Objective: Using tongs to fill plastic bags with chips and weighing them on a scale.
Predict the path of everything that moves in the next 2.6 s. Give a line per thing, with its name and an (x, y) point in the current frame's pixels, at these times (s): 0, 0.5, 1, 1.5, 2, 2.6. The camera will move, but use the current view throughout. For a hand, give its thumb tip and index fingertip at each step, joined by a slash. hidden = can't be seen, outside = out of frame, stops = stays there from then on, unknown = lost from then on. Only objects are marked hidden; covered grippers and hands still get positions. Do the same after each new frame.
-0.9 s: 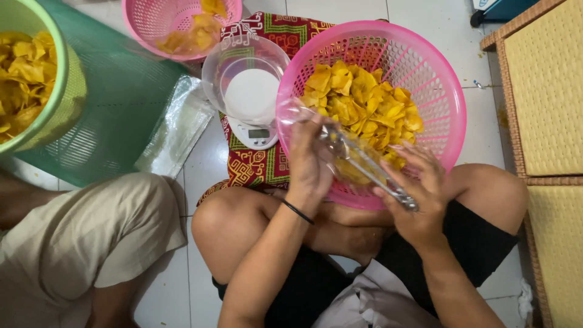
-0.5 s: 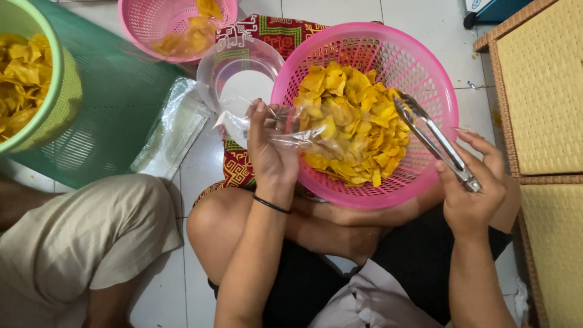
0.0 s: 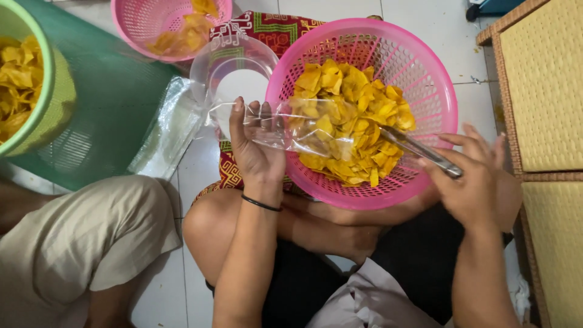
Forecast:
metal tongs: (419, 150) (402, 163) (354, 168) (403, 157) (428, 169) (422, 173)
left hand: (241, 104)/(240, 104) (243, 106)/(245, 99) (251, 104)/(252, 98) (249, 104)/(249, 99) stops
right hand: (420, 165)/(431, 152) (401, 182)/(408, 160) (348, 191)/(361, 165) (398, 171)/(420, 154) (427, 185)/(443, 155) (425, 178)/(435, 169)

